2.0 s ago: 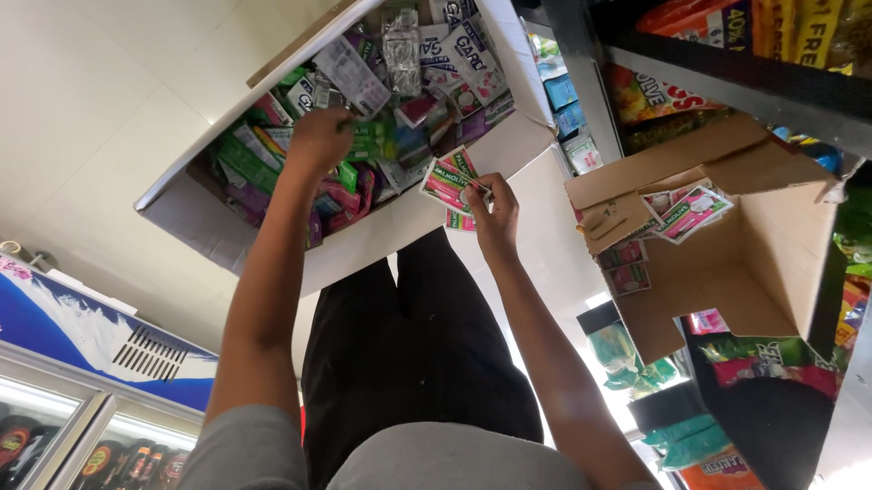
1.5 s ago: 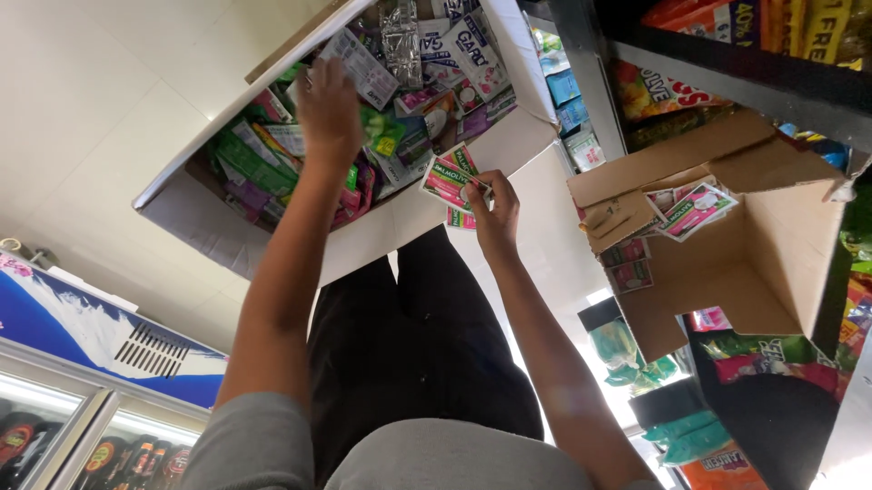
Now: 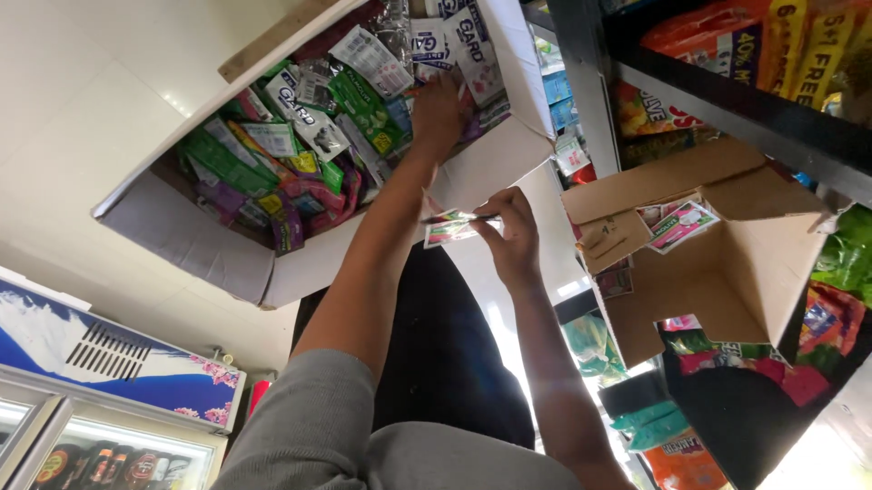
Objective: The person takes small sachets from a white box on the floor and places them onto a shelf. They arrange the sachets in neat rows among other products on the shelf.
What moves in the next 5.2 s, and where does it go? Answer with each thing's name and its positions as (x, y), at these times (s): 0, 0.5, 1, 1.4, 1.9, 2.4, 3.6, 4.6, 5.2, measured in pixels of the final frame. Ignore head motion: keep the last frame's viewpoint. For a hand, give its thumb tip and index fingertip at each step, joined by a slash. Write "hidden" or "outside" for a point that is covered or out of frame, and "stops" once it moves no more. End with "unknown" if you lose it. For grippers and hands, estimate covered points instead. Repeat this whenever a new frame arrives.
bunch of pink Palmolive sachets: (451, 227) (444, 227) (462, 218) (460, 229) (447, 244) (460, 240) (432, 237) (352, 255) (362, 281)
white Gard sachet: (473, 48) (473, 48) (473, 48) (412, 43) (393, 54) (393, 54) hidden hidden hidden
left hand: (465, 110)/(449, 86) (359, 115)/(358, 106) (432, 130)/(446, 110) (405, 95)/(420, 61) (459, 156)/(462, 125) (436, 134)/(435, 109) (320, 146)/(252, 95) (258, 231)/(265, 218) (254, 272)/(275, 236)
right hand: (470, 228)/(476, 218) (460, 225)/(467, 215) (478, 218)/(481, 203) (476, 230)/(478, 215) (467, 237)/(467, 209) (483, 236)/(487, 217) (447, 233)/(453, 221) (373, 256)/(384, 241) (380, 283)/(392, 277)

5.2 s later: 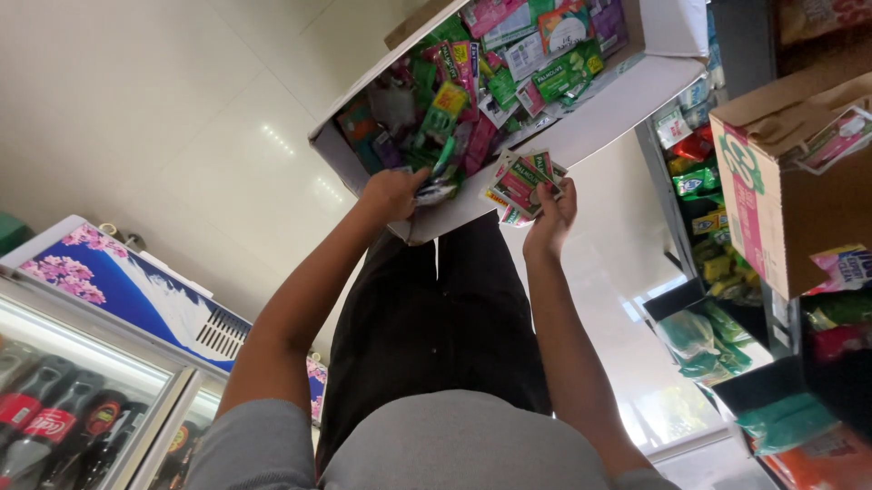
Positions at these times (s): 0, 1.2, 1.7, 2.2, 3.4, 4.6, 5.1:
bunch of pink Palmolive sachets: (523, 185) (599, 210) (684, 269) (730, 216) (794, 163) (822, 167) (822, 167)
left hand: (410, 201)/(428, 169) (647, 318)/(662, 259) (763, 400)/(799, 349) (839, 331)/(863, 293) outside outside outside
right hand: (542, 183)/(552, 179) (705, 312)/(702, 297) (789, 401)/(822, 380) outside outside outside outside

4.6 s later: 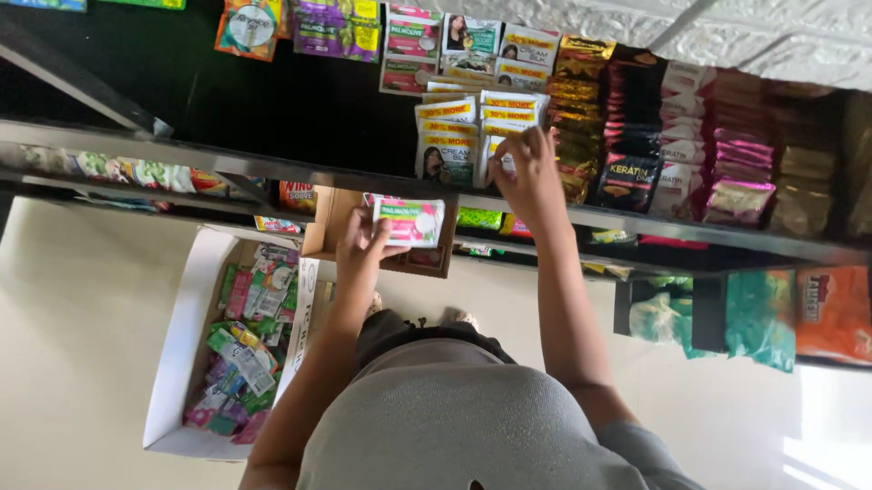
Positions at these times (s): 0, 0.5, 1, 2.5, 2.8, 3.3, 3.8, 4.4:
pink Palmolive sachet: (409, 222) (371, 139) (364, 115) (380, 79) stops
pink Palmolive sachet: hidden hidden hidden hidden hidden hidden (370, 232) (354, 153)
pink Palmolive sachet: hidden hidden hidden hidden hidden hidden (349, 231) (269, 152)
left hand: (388, 223)/(388, 219) (353, 144)/(341, 143) (348, 119)/(333, 110) (350, 258)/(351, 251) (355, 270)/(352, 250) (338, 259)/(337, 245) (337, 234)/(343, 218) (258, 170)/(257, 143)
right hand: (494, 167)/(504, 149) (396, 144)/(394, 111) (379, 103)/(379, 87) (389, 224)/(382, 223) (413, 240)/(410, 233) (387, 228)/(385, 203) (376, 236)/(385, 212) (376, 168)/(400, 127)

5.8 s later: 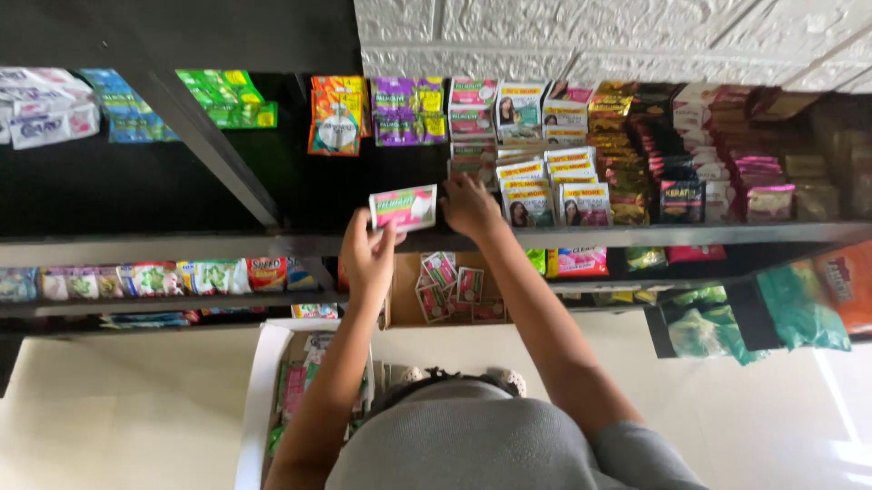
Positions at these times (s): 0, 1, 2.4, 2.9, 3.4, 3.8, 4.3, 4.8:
pink Palmolive sachet: (403, 210) (456, 176) (469, 180) (468, 175) (474, 176) (474, 176) (474, 176) hidden
pink Palmolive sachet: hidden hidden hidden hidden hidden hidden (439, 271) (455, 193)
left hand: (393, 222)/(386, 219) (446, 188)/(432, 179) (453, 186)/(463, 165) (448, 169)/(457, 142) (436, 281)/(439, 269) (416, 304)/(413, 293) (418, 303)/(415, 296) (441, 201)/(431, 184)
right hand: (441, 202)/(445, 184) (459, 178)/(469, 157) (467, 204)/(464, 188) (471, 198)/(472, 176) (459, 284)/(462, 276) (447, 295)/(437, 288) (442, 285)/(438, 283) (519, 237)/(504, 226)

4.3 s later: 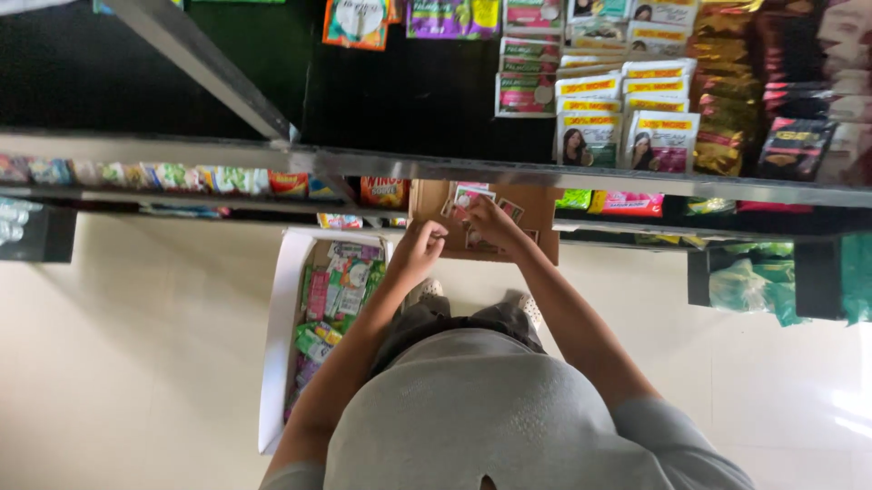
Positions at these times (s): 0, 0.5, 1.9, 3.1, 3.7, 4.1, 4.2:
pink Palmolive sachet: (471, 200) (501, 123) (502, 107) (529, 107) stops
pink Palmolive sachet: hidden hidden hidden hidden hidden (499, 219) (503, 193)
left hand: (442, 240)/(440, 231) (480, 136)/(471, 110) (491, 98)/(505, 81) (463, 237)/(471, 223) (433, 256)/(430, 237) (489, 220)/(487, 207) (494, 197)/(490, 183)
right hand: (472, 217)/(468, 213) (574, 190)/(557, 174) (506, 113)/(503, 96) (511, 224)/(502, 221) (473, 230)/(459, 215) (535, 235)/(519, 214) (557, 210)/(546, 183)

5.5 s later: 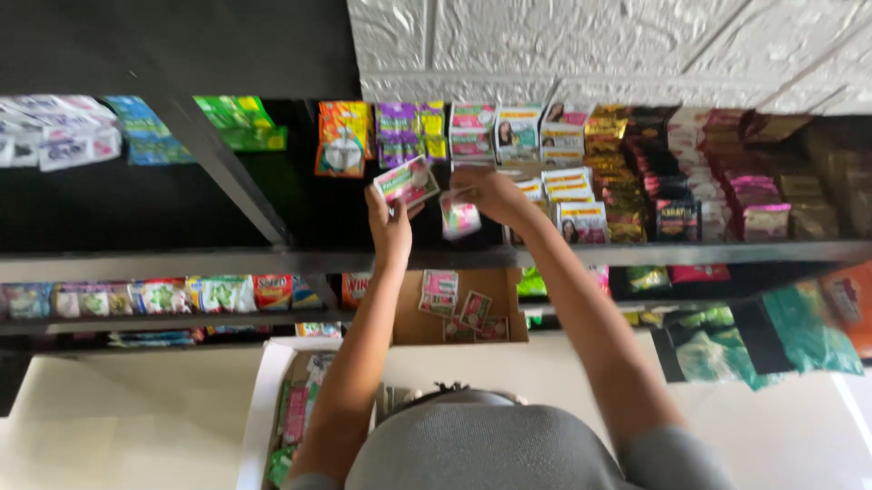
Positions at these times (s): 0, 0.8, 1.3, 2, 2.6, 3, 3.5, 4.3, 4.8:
pink Palmolive sachet: (406, 184) (435, 208) (427, 207) (426, 211) (462, 223) (464, 219) (474, 222) stops
pink Palmolive sachet: (474, 309) (474, 309) (474, 309) (474, 309) (474, 309) (474, 309) (474, 306) (467, 318) (445, 208)
left hand: (402, 196)/(385, 178) (437, 214)/(423, 181) (415, 202)/(405, 185) (412, 206)/(405, 188) (434, 211)/(436, 207) (437, 206)/(435, 200) (433, 332)/(434, 321) (450, 324)/(445, 302) (442, 201)/(433, 193)
right hand: (456, 198)/(451, 189) (452, 201)/(447, 183) (468, 185)/(464, 184) (461, 223)/(457, 207) (471, 208)/(475, 201) (477, 217)/(472, 213) (469, 327)/(458, 322) (487, 316)/(483, 315) (518, 203)/(508, 193)

